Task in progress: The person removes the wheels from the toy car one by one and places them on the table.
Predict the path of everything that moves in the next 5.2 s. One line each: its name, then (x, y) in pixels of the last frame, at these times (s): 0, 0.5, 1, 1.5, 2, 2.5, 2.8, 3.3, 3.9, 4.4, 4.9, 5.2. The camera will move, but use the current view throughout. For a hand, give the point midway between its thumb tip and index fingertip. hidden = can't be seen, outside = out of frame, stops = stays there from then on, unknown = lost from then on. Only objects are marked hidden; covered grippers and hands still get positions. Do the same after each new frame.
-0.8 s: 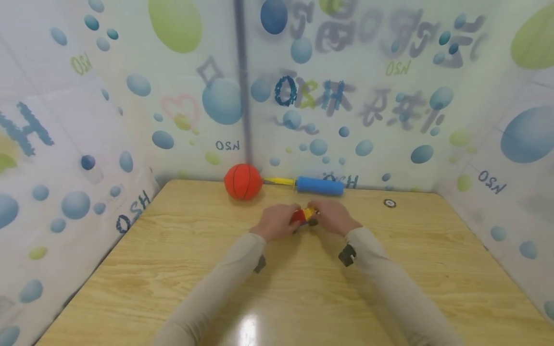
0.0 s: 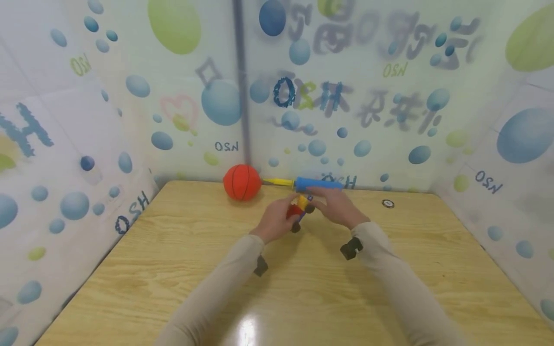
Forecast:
red, yellow and blue toy car: (299, 210) (300, 214) (302, 219) (299, 222) (299, 228) (295, 230) (291, 227) stops
small black toy wheel: (296, 227) (305, 225) (307, 229) (305, 231) (304, 238) (297, 243) (294, 236) stops
small black toy wheel: hidden hidden hidden hidden hidden (304, 222) (300, 216) (296, 216) stops
right hand: (304, 196) (304, 200) (299, 202) (298, 205) (300, 214) (303, 215) (307, 211) (308, 218) (309, 218) (308, 213) (306, 211) (301, 218)

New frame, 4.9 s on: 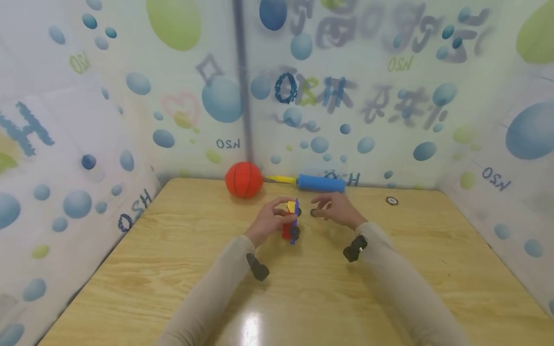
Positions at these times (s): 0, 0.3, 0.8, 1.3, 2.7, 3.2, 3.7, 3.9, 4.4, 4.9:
small black toy wheel: (294, 233) (294, 232) (298, 230) (299, 230) (309, 220) (319, 217) (324, 215) stops
right hand: (308, 209) (303, 216) (291, 230) (289, 233) (302, 220) (314, 219) (319, 217) (319, 215) (318, 215) (318, 209)

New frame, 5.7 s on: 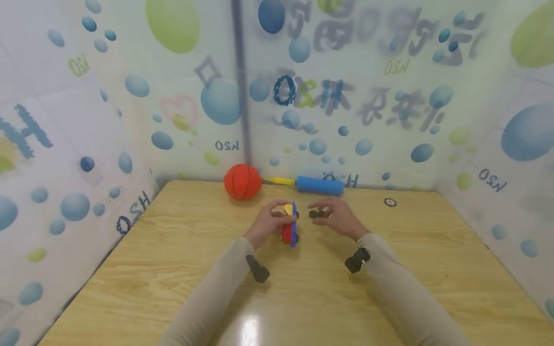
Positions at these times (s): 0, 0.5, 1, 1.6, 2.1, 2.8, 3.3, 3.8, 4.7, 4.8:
red, yellow and blue toy car: (290, 224) (291, 222) (291, 221) (294, 224) (299, 224) (301, 226) (303, 229) (301, 234) (299, 239) (299, 240)
small black toy wheel: (296, 237) hidden hidden hidden (302, 234) (309, 229) (312, 216) (311, 220) (312, 225) (312, 225)
small black toy wheel: (297, 214) hidden hidden hidden hidden (293, 245) (305, 244) (305, 249) stops
left hand: (289, 211) (288, 208) (286, 207) (285, 207) (293, 217) (303, 223) (303, 218) (304, 222) (304, 225) (303, 226)
right hand: (306, 215) (294, 225) (284, 236) (290, 228) (303, 217) (310, 215) (310, 212) (303, 220) (303, 228) (302, 229)

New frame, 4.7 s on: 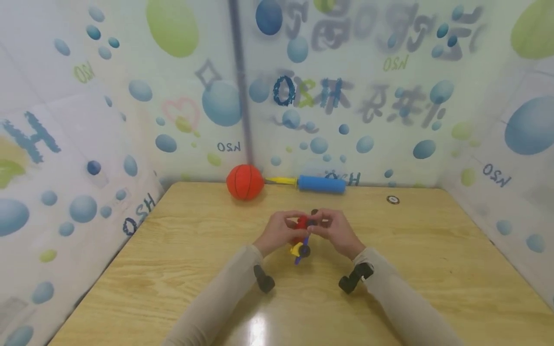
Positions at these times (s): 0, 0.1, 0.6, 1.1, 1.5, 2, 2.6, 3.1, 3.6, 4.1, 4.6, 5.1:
red, yellow and blue toy car: (300, 237) (300, 238) (290, 232) (291, 235) (290, 235) (291, 236) (293, 236) (294, 235) stops
small black toy wheel: (313, 223) (312, 224) (327, 212) (332, 215) stops
small black toy wheel: (305, 251) (304, 251) (292, 242) (293, 245) (292, 246) (292, 247) (294, 247) (295, 246) (296, 243) stops
left hand: (305, 224) (305, 225) (291, 218) (293, 221) (292, 222) (292, 222) (294, 223) (295, 222) (294, 220) stops
right hand: (303, 226) (303, 227) (318, 212) (326, 216) (329, 216) (327, 215) (328, 214) (329, 212) (321, 212) (312, 223) (303, 234) (295, 240)

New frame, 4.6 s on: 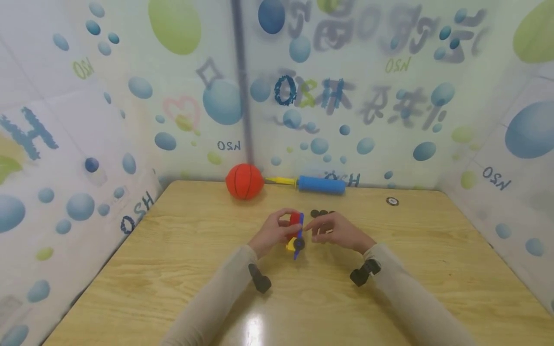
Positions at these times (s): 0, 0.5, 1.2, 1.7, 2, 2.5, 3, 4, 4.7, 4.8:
small black toy wheel: (299, 244) (299, 242) (301, 242) (302, 242) (302, 241) (321, 225) (335, 221) (344, 217) stops
right hand: (303, 235) (295, 241) (291, 244) (291, 246) (292, 243) (312, 227) (329, 224) (340, 218) stops

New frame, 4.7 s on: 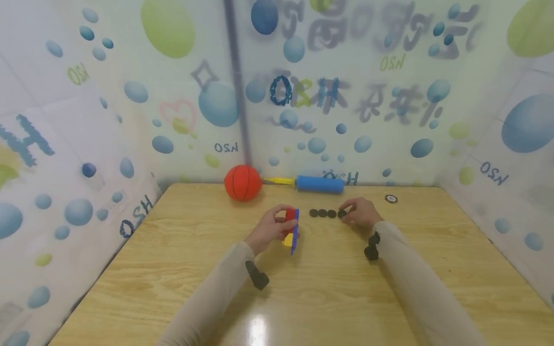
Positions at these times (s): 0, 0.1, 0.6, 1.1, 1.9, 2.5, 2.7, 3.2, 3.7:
red, yellow and blue toy car: (292, 230) (292, 230) (292, 230) (291, 231) (293, 235) (296, 233) (300, 226) (306, 217) (304, 224)
left hand: (291, 216) (291, 216) (291, 216) (292, 217) (293, 221) (297, 226) (291, 221) (286, 216) (286, 223)
right hand: (336, 215) (336, 215) (335, 216) (330, 210) (296, 218) (299, 225) (305, 218) (312, 213) (312, 223)

